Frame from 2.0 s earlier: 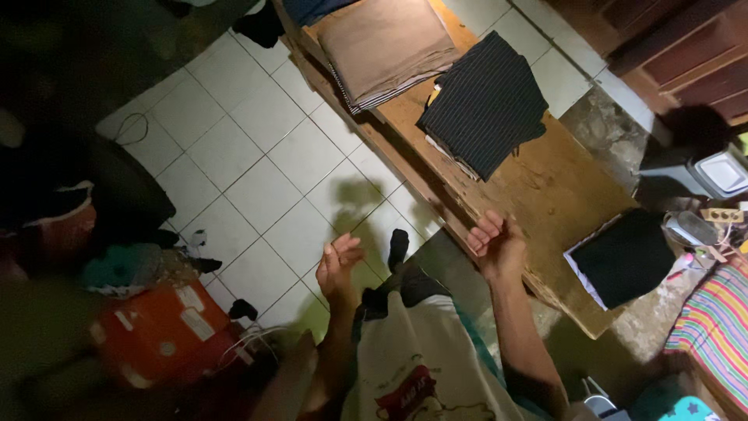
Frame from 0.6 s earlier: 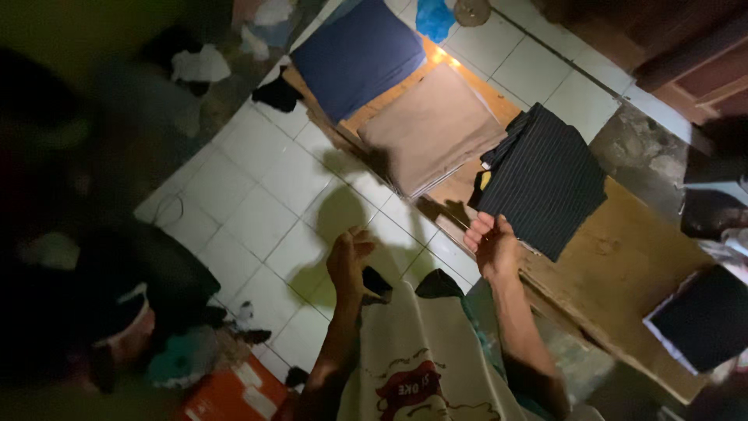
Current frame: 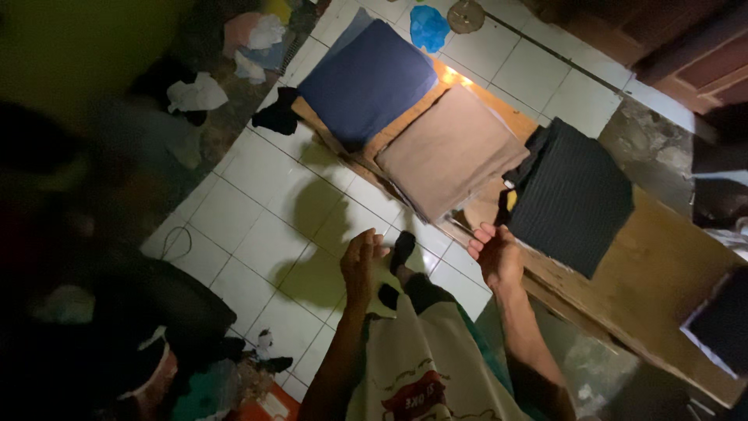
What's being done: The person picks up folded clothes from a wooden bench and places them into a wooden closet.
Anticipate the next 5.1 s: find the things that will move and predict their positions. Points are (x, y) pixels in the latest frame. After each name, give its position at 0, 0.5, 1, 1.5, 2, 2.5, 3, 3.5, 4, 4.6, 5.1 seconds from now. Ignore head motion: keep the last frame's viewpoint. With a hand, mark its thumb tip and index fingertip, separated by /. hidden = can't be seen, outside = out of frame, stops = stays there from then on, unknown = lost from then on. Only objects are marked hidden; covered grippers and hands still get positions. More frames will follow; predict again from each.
navy blue folded garment: (368, 82) (368, 82) (368, 82) (368, 82) (368, 82) (376, 91) (374, 93) (374, 90) (374, 78) (369, 84) (393, 83)
left hand: (367, 239)/(374, 232) (347, 177)/(353, 176) (318, 139)/(325, 141) (275, 92)/(286, 97) (292, 70)/(297, 74) (320, 75)/(305, 57) (320, 83)/(307, 70) (330, 53)/(329, 71) (335, 39)/(336, 51) (338, 33)/(337, 59) (358, 50)/(368, 49)
right hand: (504, 227)/(484, 228) (462, 171)/(445, 172) (433, 142)/(417, 144) (401, 125)/(390, 124) (384, 113)/(376, 117) (380, 116)/(389, 122) (378, 110)/(387, 124) (379, 114)/(375, 120) (390, 89)/(384, 100) (377, 95)/(382, 97) (407, 88)/(413, 85)

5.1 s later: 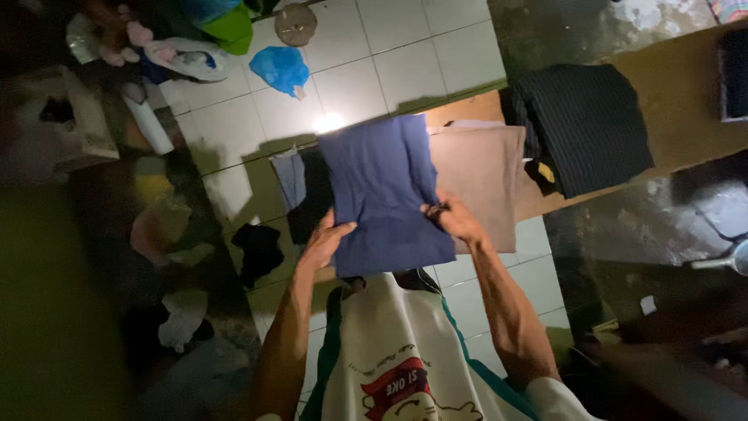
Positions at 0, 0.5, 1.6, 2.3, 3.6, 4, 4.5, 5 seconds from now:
navy blue folded garment: (383, 196) (478, 180) (487, 168) stops
folded grey-blue denim with frayed hem: (302, 196) (302, 196) (302, 196) (340, 200) (353, 231) (408, 262) (512, 293) (613, 316)
left hand: (353, 223)/(346, 203) (439, 202)/(428, 176) (323, 230)/(311, 226) (317, 236)/(290, 236) (310, 253)/(308, 219) (362, 257)/(360, 231) (471, 284)/(472, 251) (574, 300)/(573, 269)
right hand: (424, 209)/(419, 197) (512, 201)/(508, 184) (395, 218)/(405, 194) (371, 213)/(392, 202) (394, 245)/(395, 223) (447, 290)/(454, 263) (547, 324)/(550, 297) (638, 353)/(638, 331)

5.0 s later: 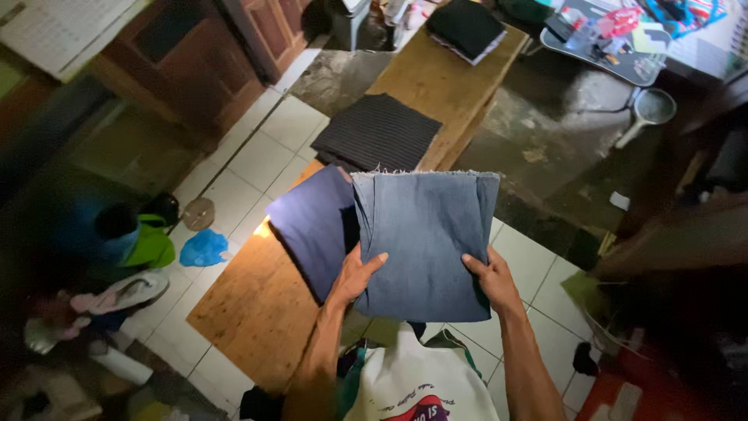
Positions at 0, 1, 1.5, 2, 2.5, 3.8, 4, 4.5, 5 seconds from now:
folded grey-blue denim with frayed hem: (423, 246) (501, 203) (532, 190) (591, 158) (633, 142) (692, 47) (707, 36) (747, 24) outside
left hand: (384, 256)/(380, 235) (463, 193)/(467, 183) (497, 174)/(503, 161) (559, 139)/(558, 130) (605, 120)/(603, 114) (663, 21)/(669, 20) (681, 11)/(684, 12) outside outside
right hand: (465, 257)/(467, 240) (538, 226)/(545, 217) (565, 217)/(574, 211) (624, 185)/(626, 187) (668, 167)/(665, 167) (716, 69)/(714, 76) (731, 59)/(728, 65) outside outside

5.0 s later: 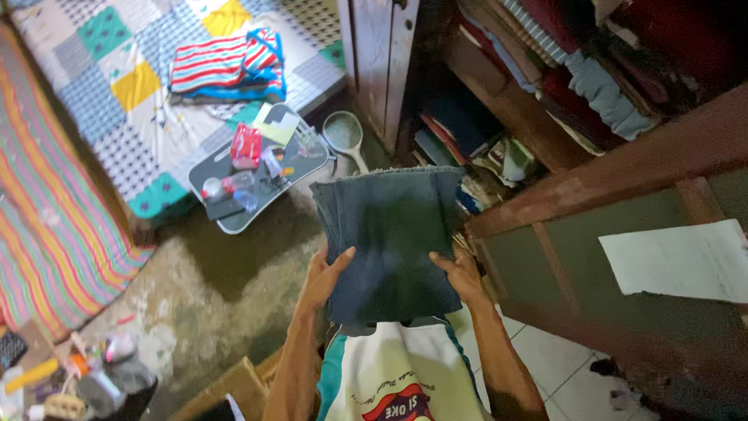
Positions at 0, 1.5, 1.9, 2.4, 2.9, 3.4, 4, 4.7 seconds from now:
folded grey-blue denim with frayed hem: (389, 246) (391, 166) (399, 169) (406, 170) (414, 179) (425, 171) (430, 172) (454, 158)
left hand: (351, 251)/(346, 236) (358, 150)/(363, 149) (368, 149)/(373, 151) (385, 147)/(389, 144) (396, 160)/(402, 150) (406, 157)/(414, 142) (419, 144)/(424, 131) (442, 118)/(442, 118)
right hand: (431, 254)/(438, 242) (431, 181)/(425, 189) (431, 181)/(441, 203) (430, 188)/(439, 213) (435, 198)/(437, 208) (448, 188)/(455, 191) (455, 179)/(474, 186) (500, 174)/(500, 174)

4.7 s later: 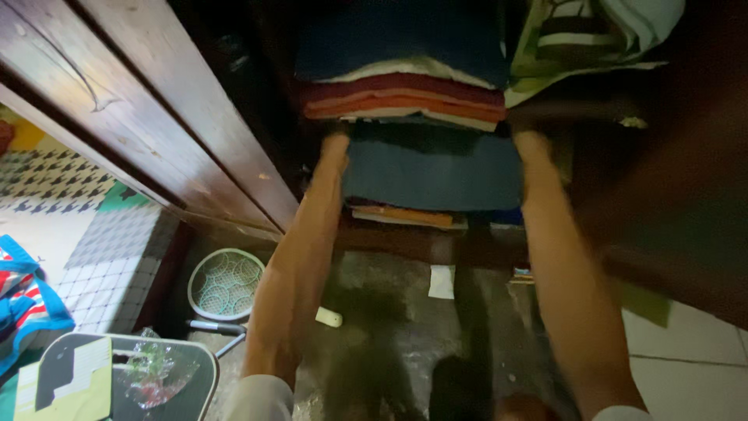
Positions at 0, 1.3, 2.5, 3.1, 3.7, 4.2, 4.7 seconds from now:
folded grey-blue denim with frayed hem: (430, 170) (410, 160) (420, 154) (411, 147) stops
left hand: (355, 120)/(355, 126) (369, 160)/(328, 157) (400, 136)/(388, 122) (382, 191)/(372, 161) (389, 172)/(394, 162) (304, 245)/(340, 246) (309, 246)/(364, 271)
right hand: (523, 129)/(517, 134) (490, 131)/(491, 130) (450, 140)/(452, 133) (457, 186)/(466, 154) (495, 169)/(484, 155) (601, 194)/(555, 202) outside

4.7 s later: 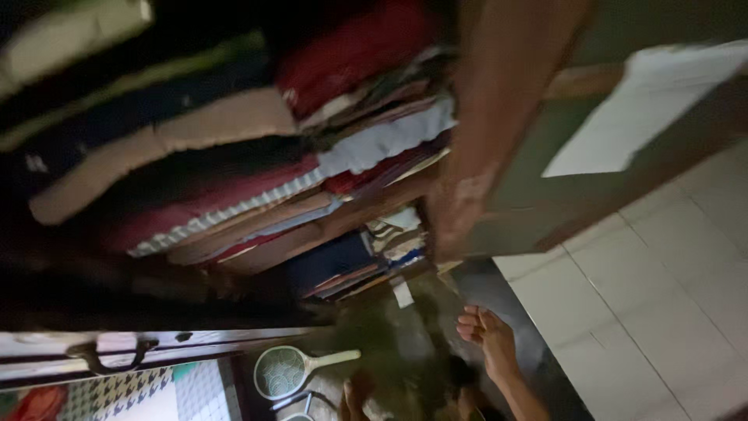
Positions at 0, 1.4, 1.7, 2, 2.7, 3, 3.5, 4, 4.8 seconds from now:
left hand: (344, 366)/(361, 357) (527, 312)/(520, 307) (541, 323)/(545, 324) (620, 356)/(623, 362) outside outside outside outside outside
right hand: (485, 306)/(469, 309) outside outside outside outside outside outside outside outside

